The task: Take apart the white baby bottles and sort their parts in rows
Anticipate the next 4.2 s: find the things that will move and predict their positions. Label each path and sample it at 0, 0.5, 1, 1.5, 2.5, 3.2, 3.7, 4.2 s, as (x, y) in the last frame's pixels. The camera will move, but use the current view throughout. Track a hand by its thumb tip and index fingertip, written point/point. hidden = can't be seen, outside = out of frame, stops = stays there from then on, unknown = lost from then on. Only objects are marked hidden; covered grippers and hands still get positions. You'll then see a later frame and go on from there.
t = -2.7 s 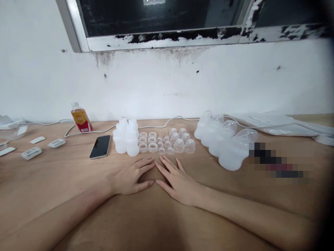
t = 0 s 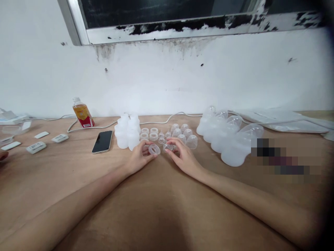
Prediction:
clear silicone nipple: (168, 147) (168, 146) (158, 148) (158, 145) (155, 154) (157, 155) (155, 149) (156, 154)
left hand: (158, 155)/(154, 146) (158, 155)/(154, 146) (158, 155)/(156, 147) (158, 154)/(155, 146) (154, 151)/(152, 149) stops
right hand: (169, 149)/(166, 144) (169, 150)/(164, 141) (158, 150)/(154, 145) (158, 148)/(156, 151) (157, 149)/(154, 149) (158, 149)/(156, 151) (160, 148)/(157, 144) (160, 150)/(157, 148)

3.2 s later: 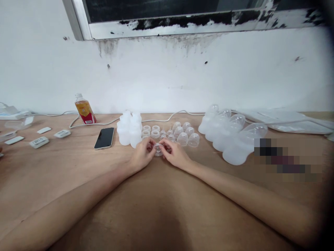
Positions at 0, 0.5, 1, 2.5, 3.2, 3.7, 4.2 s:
translucent screw ring: (158, 149) (157, 144) (158, 148) (159, 148) (157, 151) (161, 144) (163, 139)
clear silicone nipple: (159, 153) (157, 146) (158, 151) (160, 153) (158, 155) (162, 146) (163, 141)
left hand: (156, 147)/(156, 146) (156, 147)/(153, 144) (157, 149)/(153, 147) (158, 148)/(156, 148) (155, 152)/(155, 149) (152, 135)/(149, 124) (143, 133)/(141, 124)
right hand: (160, 147)/(158, 148) (162, 146)/(159, 142) (162, 148)/(159, 145) (162, 146)/(159, 146) (161, 151)/(153, 150) (164, 142)/(158, 138) (162, 141)/(160, 134)

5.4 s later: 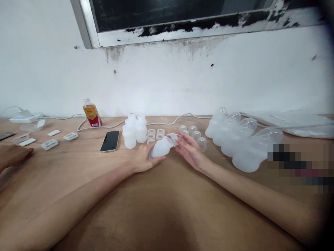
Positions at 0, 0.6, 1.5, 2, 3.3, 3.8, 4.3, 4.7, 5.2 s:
white baby bottle body: (161, 148) (159, 150) (160, 152) (160, 152) (162, 155) (168, 160) (160, 149) (156, 146) (156, 145)
translucent screw ring: (173, 139) (170, 145) (171, 148) (171, 149) (172, 153) (178, 161) (170, 145) (166, 140) (165, 139)
clear silicone nipple: (177, 138) (177, 144) (177, 148) (177, 148) hidden hidden (176, 143) (172, 137) (171, 134)
clear dome cap: (201, 143) (201, 143) (201, 143) (201, 143) (201, 143) (201, 143) (201, 144) (206, 153) (186, 135)
left hand: (166, 157)/(163, 146) (162, 159)/(161, 148) (161, 162)/(161, 147) (161, 162)/(161, 146) (164, 165)/(163, 150) (164, 166)/(168, 151) (163, 158)/(160, 142) (161, 153)/(156, 145) (160, 152)/(157, 141)
right hand: (176, 140)/(175, 136) (174, 151)/(168, 140) (173, 157)/(164, 143) (177, 159)/(166, 142) (172, 148)/(171, 149) (175, 152)/(178, 164) (200, 136)/(204, 138) (206, 153)/(207, 153) (187, 139)/(182, 129)

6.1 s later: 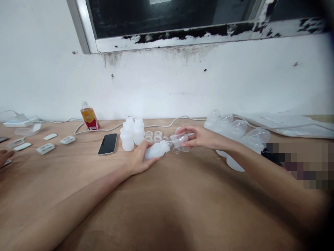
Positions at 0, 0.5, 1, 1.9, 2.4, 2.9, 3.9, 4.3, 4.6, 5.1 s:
white baby bottle body: (156, 150) (156, 152) (159, 153) (203, 135) stops
translucent screw ring: (149, 145) (149, 145) (149, 145) (149, 145) (149, 145) (149, 145) (153, 158) (151, 154) stops
clear silicone nipple: (176, 150) (176, 150) (176, 150) (176, 150) (176, 150) (176, 150) (175, 149) (171, 151) (167, 156) (168, 151)
clear dome cap: (179, 140) (173, 145) (176, 144) (207, 119) (210, 119) (213, 117) stops
left hand: (159, 157)/(154, 147) (158, 159)/(156, 148) (161, 164)/(158, 145) (160, 159)/(160, 151) (161, 168)/(164, 161) (158, 177)/(162, 157) (155, 162)/(159, 151) (152, 158)/(153, 148) stops
right hand: (182, 145)/(176, 135) (172, 153)/(166, 141) (176, 149)/(169, 137) (202, 122)/(207, 116) (196, 122)/(201, 115) (169, 174)/(160, 160) (174, 149)/(174, 147) (172, 150)/(170, 150) (167, 158)/(164, 154) (170, 155)/(165, 145)

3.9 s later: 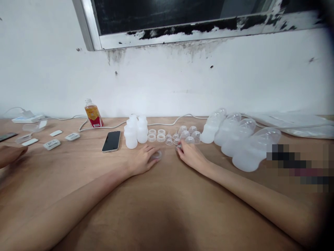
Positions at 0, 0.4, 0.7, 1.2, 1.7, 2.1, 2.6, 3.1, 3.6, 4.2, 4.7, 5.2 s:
translucent screw ring: (157, 155) (155, 151) (154, 151) (155, 152) (163, 153) (163, 153) (166, 152) (164, 154) (165, 155) (164, 151) (164, 155) (164, 156)
clear silicone nipple: (179, 147) (175, 149) (171, 154) (172, 149) (168, 148) (164, 152) (166, 155) (163, 156) (165, 157) (163, 155) (165, 159) (165, 160)
left hand: (158, 160)/(162, 149) (156, 156)/(156, 146) (155, 157)/(155, 147) (154, 158)/(156, 146) (163, 160)/(162, 144) (163, 160)/(164, 145) (162, 157)/(164, 151) (160, 157)/(160, 155) (161, 158)/(161, 155) (162, 152)/(163, 150) (163, 153)/(163, 154) (161, 156)/(162, 155)
right hand: (178, 147)/(178, 145) (176, 149)/(173, 148) (170, 156)/(167, 152) (173, 153)/(169, 143) (173, 154)/(161, 149) (170, 157)/(164, 147) (169, 154)/(164, 148) (167, 156)/(162, 153) (167, 158)/(159, 152) (165, 153)/(160, 147) (167, 153)/(162, 153) (166, 154)/(163, 154)

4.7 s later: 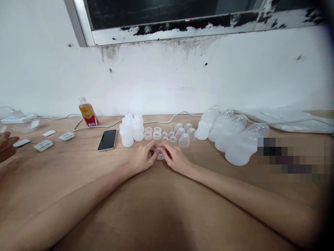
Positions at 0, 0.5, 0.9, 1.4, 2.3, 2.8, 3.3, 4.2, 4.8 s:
white baby bottle body: (126, 136) (126, 136) (126, 136) (126, 136) (153, 146) (155, 147) stops
translucent screw ring: (160, 152) (160, 153) (160, 150) (162, 147) (167, 141) (168, 138) (166, 143) (169, 148) (166, 145)
clear silicone nipple: (160, 156) (160, 157) (160, 153) (163, 150) (169, 140) (173, 136) (173, 143) (174, 148) (171, 145)
left hand: (159, 151)/(159, 152) (157, 153)/(158, 153) (158, 154)/(159, 149) (148, 142)/(143, 130) (156, 152)/(152, 137) (155, 155)/(155, 140) (155, 154)/(153, 143) (158, 158)/(156, 145) (157, 157)/(156, 142)
right hand: (162, 150)/(158, 150) (162, 152)/(159, 152) (163, 153)/(159, 149) (164, 147)/(157, 141) (168, 139)/(166, 139) (171, 141)/(171, 134) (167, 149)/(166, 139) (168, 141)/(169, 151) (164, 150)/(162, 144)

